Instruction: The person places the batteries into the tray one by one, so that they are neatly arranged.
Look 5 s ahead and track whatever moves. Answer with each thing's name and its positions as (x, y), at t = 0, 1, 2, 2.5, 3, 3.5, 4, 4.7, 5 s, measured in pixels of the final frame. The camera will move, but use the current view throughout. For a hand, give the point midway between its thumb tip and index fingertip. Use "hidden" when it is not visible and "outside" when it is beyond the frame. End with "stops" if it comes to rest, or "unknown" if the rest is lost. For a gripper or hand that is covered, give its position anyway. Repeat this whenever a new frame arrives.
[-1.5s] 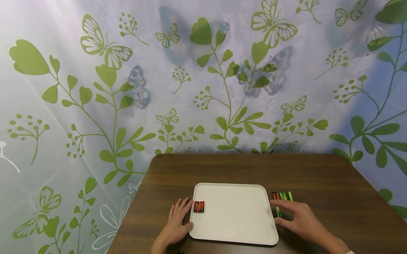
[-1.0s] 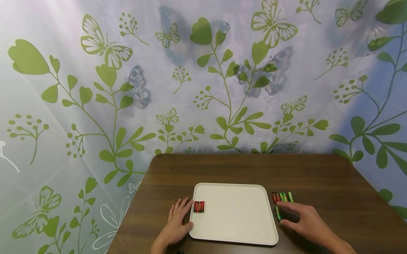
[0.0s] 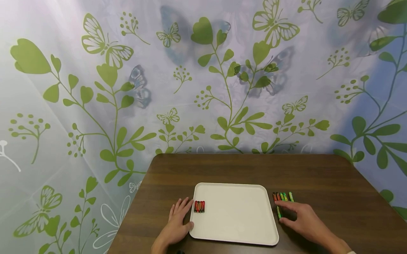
green battery: (279, 212) (244, 201) (211, 205) (206, 207) stops
right hand: (280, 213) (246, 202) (212, 206) (207, 207) (207, 206) (219, 205) (237, 208) (266, 209) (281, 206)

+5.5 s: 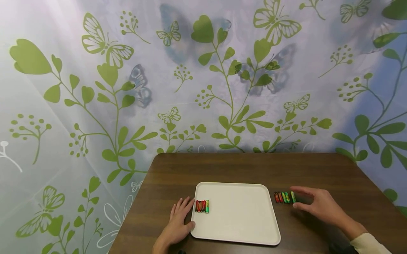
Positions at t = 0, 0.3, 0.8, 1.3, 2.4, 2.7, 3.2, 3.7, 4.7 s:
light green battery: (293, 198) (293, 198) (293, 198) (290, 195) (229, 200) (218, 204) (210, 208) stops
right hand: (295, 198) (295, 197) (294, 198) (292, 195) (231, 199) (220, 204) (212, 209) (214, 206) (252, 199)

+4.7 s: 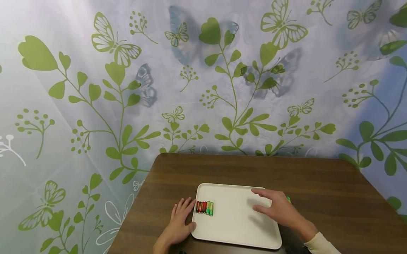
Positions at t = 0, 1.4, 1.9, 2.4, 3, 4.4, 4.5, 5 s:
green battery: (289, 200) (289, 200) (289, 202) (292, 203) (270, 202) (217, 207) (215, 207) (213, 207)
right hand: (255, 200) (290, 202) (292, 203) (293, 204) (272, 203) (218, 208) (217, 208) (215, 208)

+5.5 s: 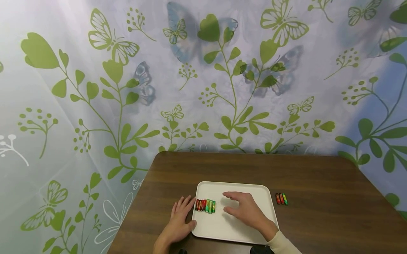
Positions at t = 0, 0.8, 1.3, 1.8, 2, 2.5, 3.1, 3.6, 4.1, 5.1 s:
green battery: (285, 199) (285, 199) (285, 199) (285, 199) (285, 199) (285, 198) (286, 199) (283, 198) (273, 198) (237, 196)
right hand: (227, 203) (261, 201) (280, 201) (286, 201) (286, 200) (287, 200) (286, 200) (284, 199) (275, 199) (238, 198)

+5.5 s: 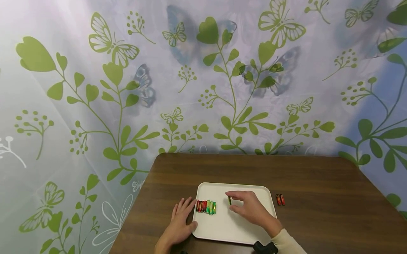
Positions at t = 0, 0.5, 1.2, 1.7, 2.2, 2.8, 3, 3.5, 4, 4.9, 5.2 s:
green battery: (230, 200) (221, 204) stops
right hand: (231, 202) (221, 206) (218, 207) (230, 204) (250, 202) (272, 200) (277, 199) (283, 198) (283, 197) (284, 197) (278, 196)

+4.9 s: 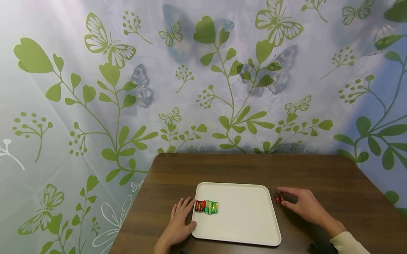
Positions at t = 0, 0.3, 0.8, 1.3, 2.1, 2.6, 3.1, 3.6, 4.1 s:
red and black battery: (282, 197) (276, 196) (259, 196) (237, 199) (223, 203) (221, 205) stops
right hand: (282, 197) (277, 196) (260, 197) (238, 200) (223, 205) (221, 206) (234, 202) (260, 198) (280, 198)

